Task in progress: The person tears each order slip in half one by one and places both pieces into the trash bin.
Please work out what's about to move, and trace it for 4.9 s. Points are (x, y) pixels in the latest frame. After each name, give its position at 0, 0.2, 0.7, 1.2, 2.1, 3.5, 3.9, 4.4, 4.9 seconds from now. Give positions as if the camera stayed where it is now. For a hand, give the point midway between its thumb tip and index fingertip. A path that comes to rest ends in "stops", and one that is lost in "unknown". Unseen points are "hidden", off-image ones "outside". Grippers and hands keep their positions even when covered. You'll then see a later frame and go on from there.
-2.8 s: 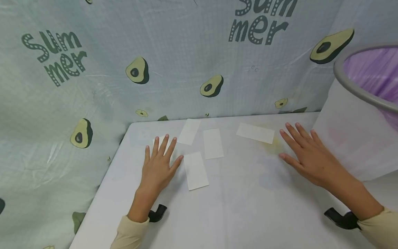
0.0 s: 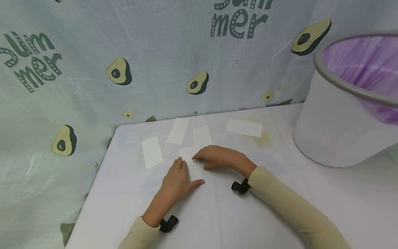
white paper order slip: (193, 164) (193, 164) (194, 160) (191, 162) (199, 161) (222, 156) (225, 155) (222, 155) (223, 152)
white paper order slip: (203, 138) (203, 137) (211, 131) stops
left hand: (191, 171) (190, 171) (189, 168) (190, 163) (193, 158) (216, 151) (219, 149) (217, 148) (218, 145)
right hand: (197, 164) (197, 162) (198, 159) (195, 161) (200, 156) (222, 149) (224, 149) (224, 148) (223, 144)

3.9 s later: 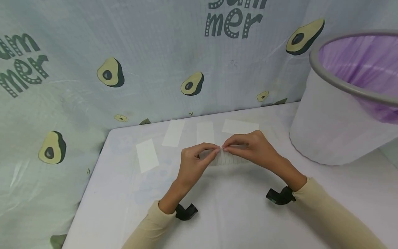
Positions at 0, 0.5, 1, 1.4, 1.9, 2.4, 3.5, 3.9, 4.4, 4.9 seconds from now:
white paper order slip: (223, 157) (220, 157) (221, 154) (226, 152) (236, 150) (250, 145) (267, 137) (279, 135) (287, 135) (291, 138)
left hand: (217, 151) (214, 150) (215, 147) (219, 145) (230, 143) (245, 137) (260, 126) (271, 123) (280, 121) (284, 126)
right hand: (222, 151) (221, 150) (221, 146) (227, 144) (236, 143) (249, 137) (266, 126) (280, 124) (292, 123) (298, 129)

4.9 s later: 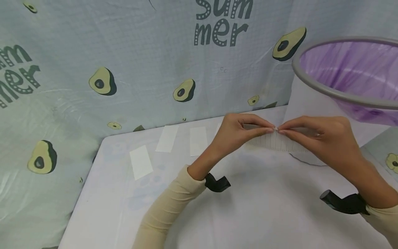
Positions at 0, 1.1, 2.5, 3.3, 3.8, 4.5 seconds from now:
white paper order slip: (276, 141) (302, 145) (312, 99) (309, 91) (306, 86) (304, 81)
left hand: (270, 130) (294, 132) (307, 84) (302, 74) (295, 69) (291, 67)
right hand: (281, 132) (308, 132) (334, 80) (336, 72) (342, 68) (347, 61)

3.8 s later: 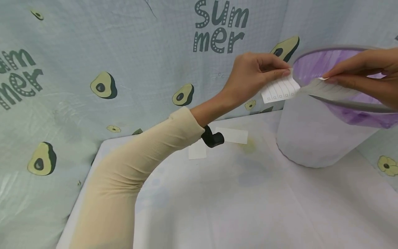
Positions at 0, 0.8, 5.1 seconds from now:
white paper order slip: (298, 89) (297, 85) (335, 51)
left hand: (287, 73) (284, 71) (351, 34)

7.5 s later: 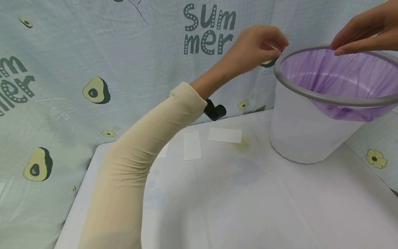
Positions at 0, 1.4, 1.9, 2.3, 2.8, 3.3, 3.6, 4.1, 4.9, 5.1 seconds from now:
left hand: (281, 50) (234, 83) (219, 97) (213, 110) (208, 123) (213, 127) (216, 129) (216, 134) stops
right hand: (333, 49) (286, 93) (272, 116) (256, 126) (240, 132) (237, 136) (236, 138) (233, 138) (226, 136) (226, 136)

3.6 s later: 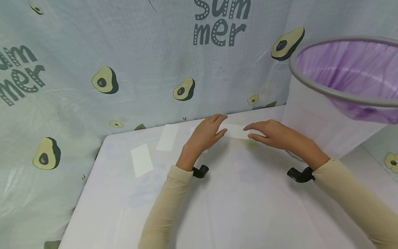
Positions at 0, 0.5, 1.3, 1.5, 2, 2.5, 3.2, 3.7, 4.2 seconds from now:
white paper order slip: (235, 131) (235, 131) (235, 131) (235, 131) (232, 133) (232, 134) (232, 135) (234, 138) (236, 140)
left hand: (224, 125) (224, 129) (227, 129) (226, 130) (226, 133) (226, 134) (225, 133) (227, 132) (231, 132)
right hand: (244, 134) (241, 134) (234, 132) (233, 132) (234, 136) (234, 135) (233, 137) (236, 134) (236, 132)

